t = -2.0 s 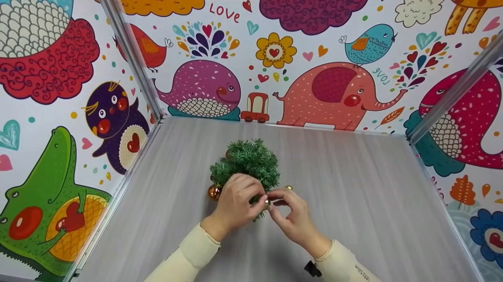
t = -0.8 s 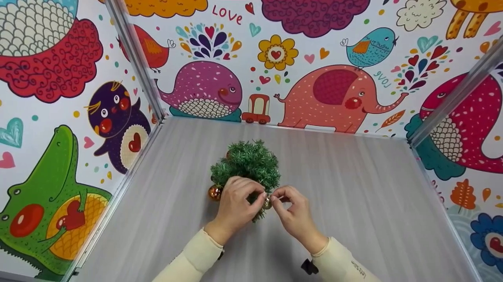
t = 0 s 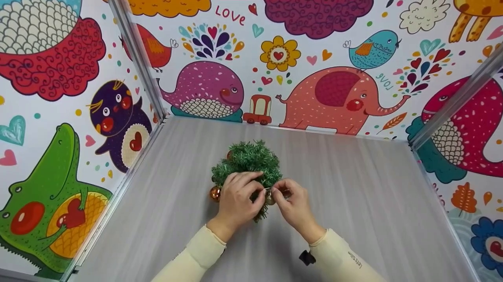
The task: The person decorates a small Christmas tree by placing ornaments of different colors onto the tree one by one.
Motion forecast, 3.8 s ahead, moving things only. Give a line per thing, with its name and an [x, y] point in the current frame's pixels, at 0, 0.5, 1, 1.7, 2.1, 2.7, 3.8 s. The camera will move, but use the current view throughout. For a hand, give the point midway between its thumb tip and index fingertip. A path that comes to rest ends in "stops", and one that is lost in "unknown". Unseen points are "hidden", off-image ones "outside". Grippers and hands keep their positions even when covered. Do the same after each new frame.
left hand: [262, 193] [262, 186] [262, 187] [262, 190] [260, 191] [244, 191] [239, 191]
right hand: [273, 193] [273, 190] [274, 193] [273, 195] [279, 193] [294, 198] [289, 195]

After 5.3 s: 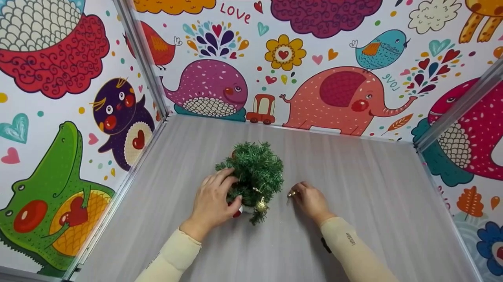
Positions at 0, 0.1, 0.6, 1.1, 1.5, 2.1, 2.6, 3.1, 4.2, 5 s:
textured gold ball ornament: [261, 207] [260, 208] [255, 208] [249, 208] [243, 208] [233, 205] stops
smooth gold ball ornament: [293, 193] [293, 193] [293, 193] [293, 194] [293, 193] [293, 193] [294, 193] [294, 191] [288, 195] [279, 198]
left hand: [238, 192] [237, 191] [237, 188] [233, 185] [229, 182] [226, 176] stops
right hand: [292, 197] [292, 197] [292, 197] [292, 197] [292, 197] [292, 198] [292, 198] [294, 196] [289, 201] [279, 204]

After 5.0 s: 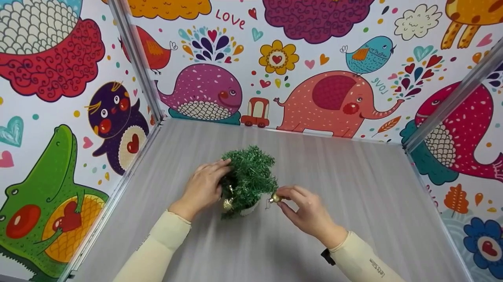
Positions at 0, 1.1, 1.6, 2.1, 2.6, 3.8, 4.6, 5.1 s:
smooth gold ball ornament: [276, 197] [270, 199] [267, 199] [268, 198] [270, 197] [267, 206] hidden hidden
left hand: [224, 180] [232, 185] [250, 202] [259, 207] stops
right hand: [276, 203] [270, 204] [268, 203] [269, 203] [272, 203] [268, 209] [262, 210] [262, 208]

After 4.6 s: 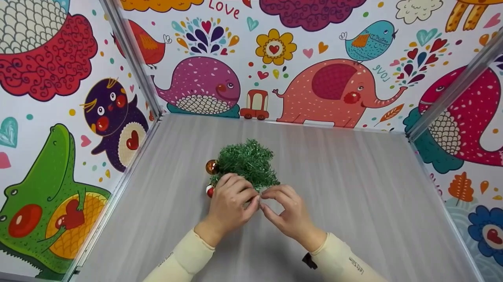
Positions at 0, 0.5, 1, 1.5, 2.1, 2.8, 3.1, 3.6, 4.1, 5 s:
smooth gold ball ornament: hidden hidden [264, 206] [266, 205] [262, 205] [260, 200] [260, 198] [260, 197] stops
right hand: [261, 204] [260, 202] [265, 203] [270, 202] [267, 201] [265, 197] [264, 195] [262, 192] stops

